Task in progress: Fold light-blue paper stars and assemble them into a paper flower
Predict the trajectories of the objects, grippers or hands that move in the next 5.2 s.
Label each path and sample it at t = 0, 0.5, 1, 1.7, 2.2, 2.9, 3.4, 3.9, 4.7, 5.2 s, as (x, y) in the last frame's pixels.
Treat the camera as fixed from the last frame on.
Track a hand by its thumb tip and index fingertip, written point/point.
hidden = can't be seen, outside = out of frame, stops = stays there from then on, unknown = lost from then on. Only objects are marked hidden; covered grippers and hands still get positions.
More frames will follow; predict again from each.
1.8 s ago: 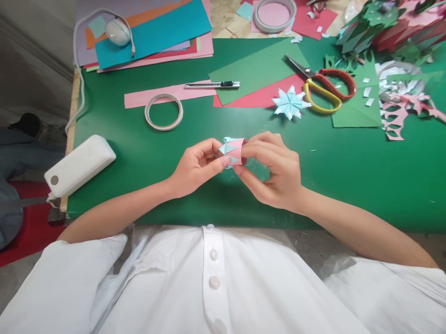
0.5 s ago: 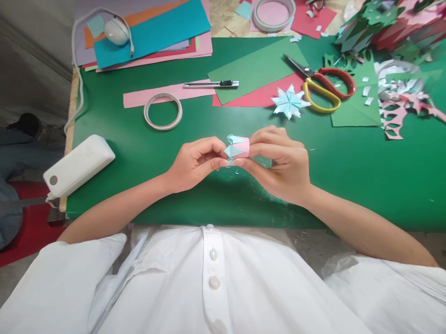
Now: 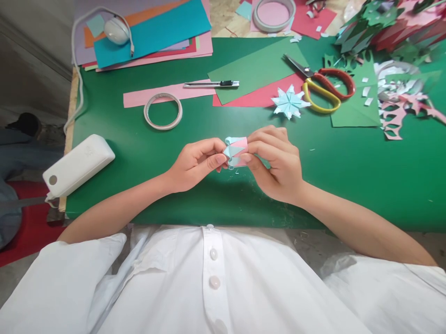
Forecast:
pink paper ring with light-blue star base: (236, 152) (240, 153) (236, 147) (235, 149) (234, 150) (233, 148) (236, 145) (235, 146) (235, 144) (236, 142)
left hand: (229, 157)/(226, 164) (232, 161)/(228, 170) (233, 160)/(225, 164) (234, 161)/(222, 165) (233, 163)/(222, 167) (235, 168)/(224, 162) (235, 160)/(224, 157) (236, 165)/(225, 157) (236, 164)/(225, 157) (235, 159)/(225, 154)
right hand: (241, 154)/(237, 160) (236, 154)/(243, 168) (234, 152)/(238, 160) (232, 155)/(236, 163) (231, 158)/(236, 166) (244, 148)/(233, 160) (231, 154)/(240, 159) (232, 155)/(234, 160) (245, 146)/(234, 155) (229, 156)/(240, 157)

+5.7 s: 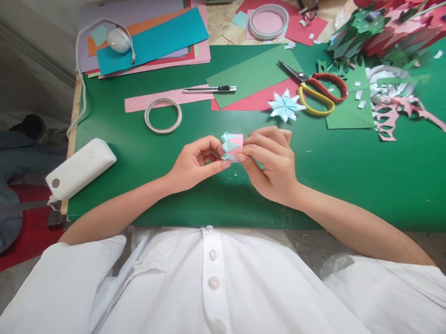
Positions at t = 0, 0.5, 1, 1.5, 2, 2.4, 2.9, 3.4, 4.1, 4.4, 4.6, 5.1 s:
left hand: (234, 165)/(221, 158) (232, 161)/(223, 156) (229, 152)/(219, 151) (229, 152)/(223, 154) (230, 155)/(222, 159) (229, 153)/(221, 158) (225, 141)/(218, 150) (225, 140)/(218, 153) (225, 142)/(217, 149) stops
right hand: (238, 152)/(230, 157) (226, 158)/(238, 160) (235, 155)/(233, 154) (229, 157)/(235, 158) (230, 159)/(233, 161) (230, 158)/(233, 159) (242, 155)/(233, 150) (234, 152)/(234, 152) (259, 157)/(255, 141) (257, 159)/(256, 143) (256, 155)/(259, 133) (241, 148)/(237, 139)

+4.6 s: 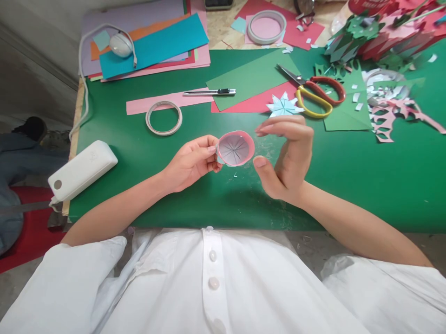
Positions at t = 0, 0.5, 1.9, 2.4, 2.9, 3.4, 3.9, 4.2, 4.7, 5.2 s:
pink paper ring with light-blue star base: (235, 148) (231, 149) (233, 154) (231, 158) (232, 159) (231, 160) (231, 161) (231, 162) (238, 152) (234, 152)
left hand: (223, 145)/(217, 153) (222, 144)/(218, 150) (224, 160)/(222, 161) (218, 159)/(221, 161) (221, 161)/(225, 164) (220, 160)/(224, 164) (220, 162)/(225, 165) (220, 160)/(222, 165) (214, 155)/(214, 161) (221, 158)/(221, 165)
right hand: (255, 157)/(258, 136) (240, 150)/(237, 141) (232, 158)/(230, 167) (230, 157)/(229, 165) (229, 158)/(228, 164) (230, 157)/(230, 164) (229, 159)/(230, 166) (230, 160)/(230, 167) (238, 153)/(238, 159) (229, 161)/(232, 161)

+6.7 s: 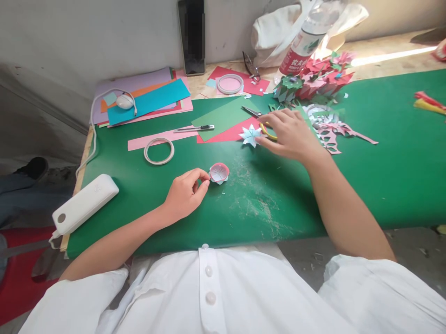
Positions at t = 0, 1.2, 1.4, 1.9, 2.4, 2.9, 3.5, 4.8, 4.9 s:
light-blue folded paper star: (250, 135) (218, 183) (215, 187) (212, 208) (205, 200) (211, 204) (210, 195) stops
left hand: (205, 182)/(207, 184) (199, 177)/(203, 181) (203, 177)/(203, 182) (211, 183)/(207, 194) (213, 186)/(206, 194) (218, 186)/(208, 187) (213, 190)/(209, 184) (212, 196)/(212, 192) (212, 196)/(212, 192)
right hand: (256, 138)/(260, 124) (213, 183)/(234, 181) (212, 186)/(225, 183) (213, 191)/(219, 196) (212, 191)/(216, 194) (212, 189)/(217, 192) (219, 183)/(217, 183) (220, 190)/(217, 197) (220, 190)/(218, 197)

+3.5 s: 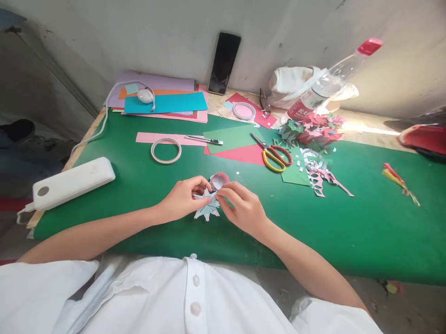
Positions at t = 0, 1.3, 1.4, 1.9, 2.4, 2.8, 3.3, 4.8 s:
right hand: (219, 195)/(218, 195) (219, 202)/(214, 208) (219, 202)/(215, 208) (216, 201)/(215, 207) (220, 199)/(220, 203) (287, 154)/(287, 155) (317, 163)/(320, 161) (216, 202)/(215, 206)

